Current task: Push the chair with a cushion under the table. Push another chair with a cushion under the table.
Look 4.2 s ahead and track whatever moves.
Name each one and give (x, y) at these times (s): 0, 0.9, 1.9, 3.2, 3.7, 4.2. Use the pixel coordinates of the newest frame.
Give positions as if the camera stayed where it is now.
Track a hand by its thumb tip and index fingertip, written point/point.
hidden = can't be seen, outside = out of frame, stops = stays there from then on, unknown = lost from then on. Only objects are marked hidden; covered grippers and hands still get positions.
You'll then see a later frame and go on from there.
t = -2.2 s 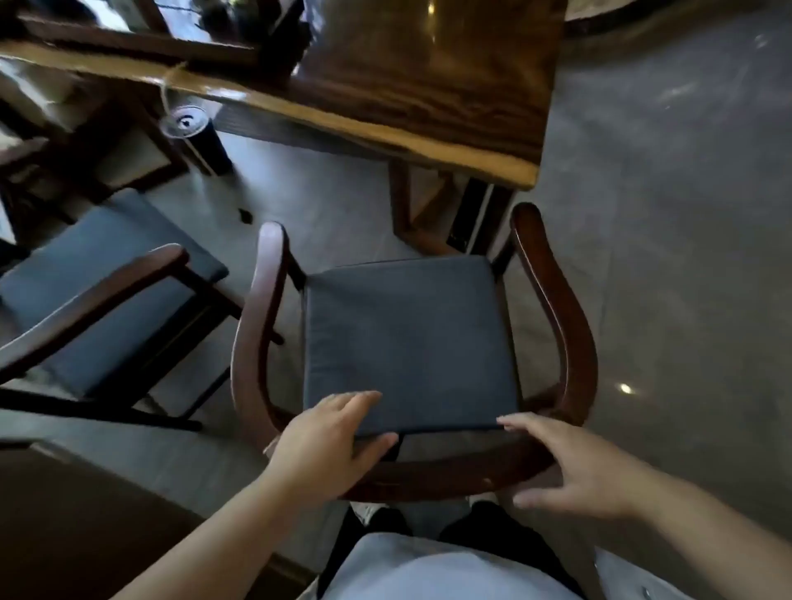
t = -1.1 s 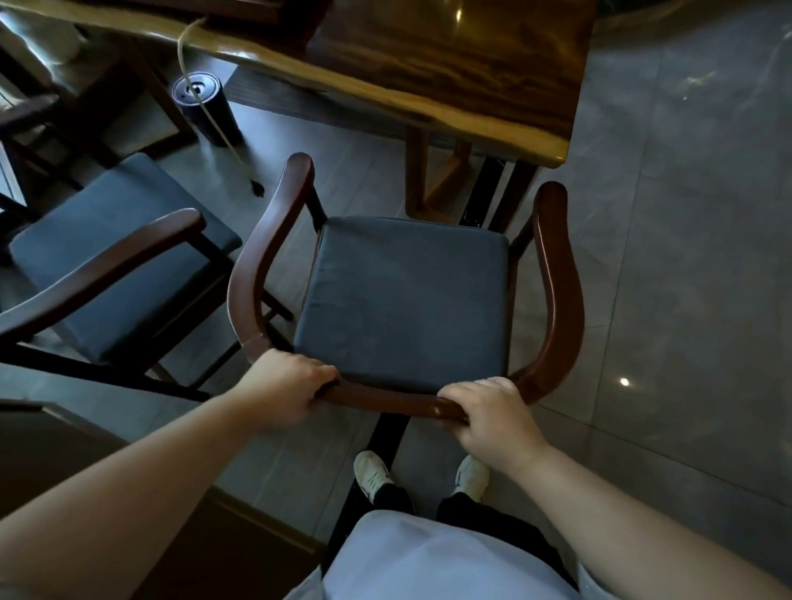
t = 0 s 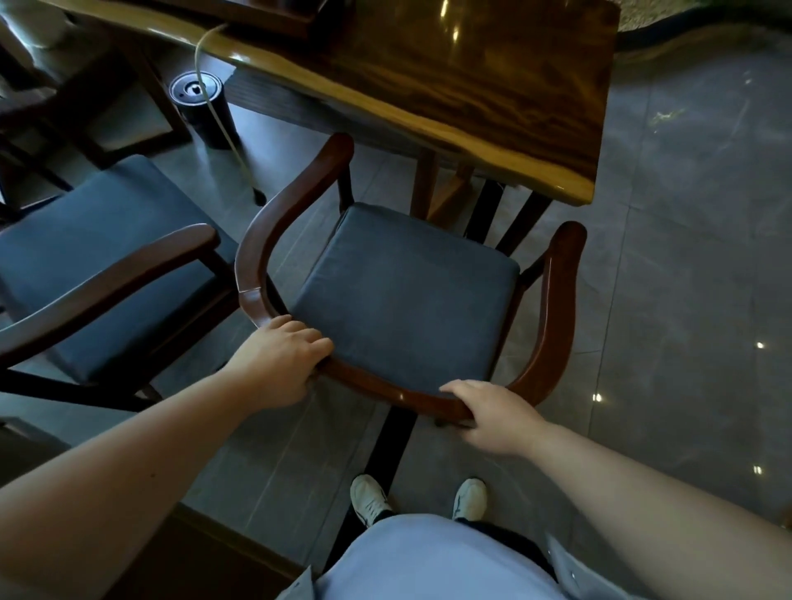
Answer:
wooden armchair with blue cushion: (406, 297) (414, 295) (410, 280) (410, 233) stops
wooden armchair with blue cushion: (105, 266) (105, 266) (105, 266) (105, 266) (105, 266) (126, 259)
left hand: (316, 375)/(326, 358) (389, 380)/(383, 373) (338, 321)/(350, 316) (59, 356)/(37, 318) outside outside
right hand: (452, 425)/(439, 384) (528, 403)/(521, 392) (499, 372)/(492, 364) (161, 309)/(137, 267) (79, 302)/(57, 263) (10, 319)/outside

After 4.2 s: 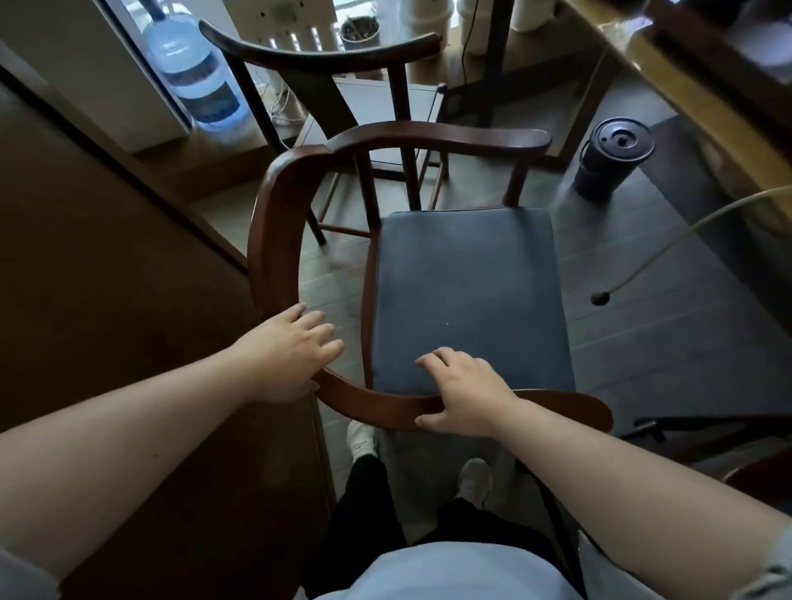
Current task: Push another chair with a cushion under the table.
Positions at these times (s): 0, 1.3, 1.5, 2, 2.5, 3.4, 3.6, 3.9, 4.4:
wooden armchair with blue cushion: (468, 303) (515, 320) (523, 320) (518, 303) (515, 298) (522, 279) (521, 277) (532, 277) (546, 276)
left hand: (324, 384)/(346, 341) (412, 404)/(412, 400) (430, 411)/(433, 404) (414, 279)/(426, 272) (342, 309)/(370, 297) (370, 245)/(382, 246) (371, 243)/(380, 244) (397, 271)/(401, 260) (410, 265)/(417, 259)
right hand: (413, 415)/(416, 356) (534, 435)/(553, 451) (566, 442)/(584, 458) (525, 365)/(537, 356) (381, 403)/(419, 376) (399, 353)/(416, 343) (399, 354)/(418, 343) (446, 366)/(461, 359) (465, 366)/(479, 358)

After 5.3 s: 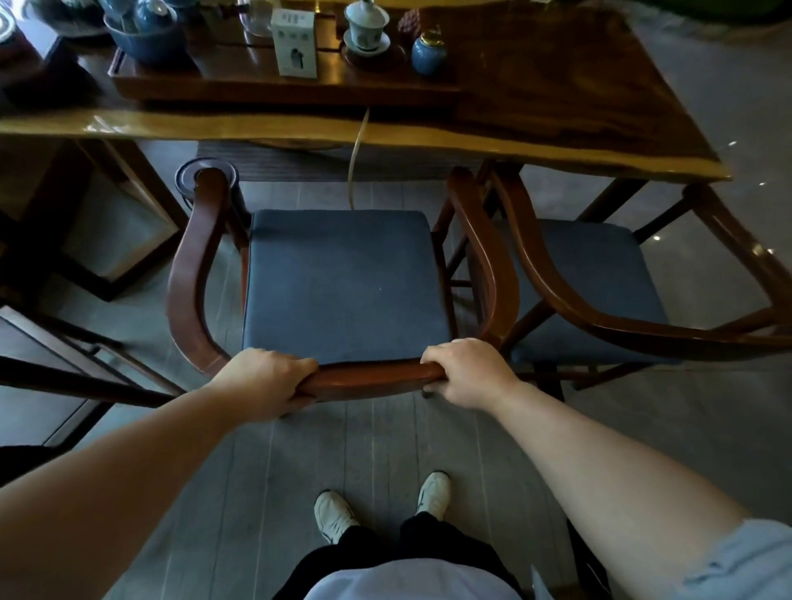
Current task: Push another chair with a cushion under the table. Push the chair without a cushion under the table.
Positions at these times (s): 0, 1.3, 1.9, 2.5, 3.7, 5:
wooden armchair with blue cushion: (346, 287) (358, 276) (351, 253) stops
wooden chair without cushion: (37, 390) (37, 390) (37, 390) (37, 390) outside outside
left hand: (317, 391)/(312, 369) (332, 363)/(323, 342) (290, 369)/(273, 308) (23, 416)/outside outside outside
right hand: (422, 384)/(421, 366) (431, 363)/(431, 345) (356, 361)/(347, 289) (140, 340)/(86, 283) outside (43, 348)/(41, 343)

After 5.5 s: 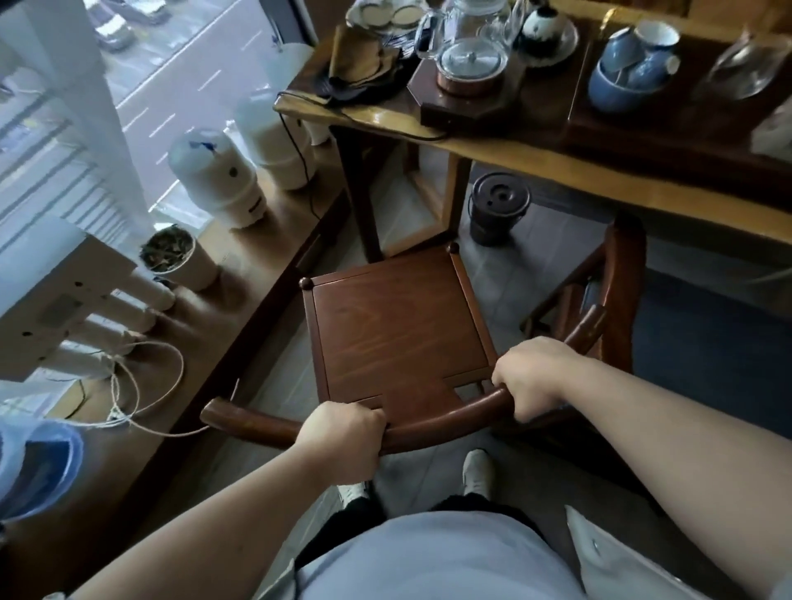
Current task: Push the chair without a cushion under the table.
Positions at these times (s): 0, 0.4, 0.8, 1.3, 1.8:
wooden chair without cushion: (396, 332) (383, 319) (400, 308) (409, 291) (430, 282)
left hand: (366, 445)/(368, 440) (289, 391)/(302, 385) (301, 359)/(308, 353) (316, 331)/(326, 330) (351, 329)/(355, 322)
right hand: (519, 414)/(509, 406) (427, 437)/(426, 428) (418, 423)/(427, 411) (426, 396)/(433, 384) (472, 379)/(479, 370)

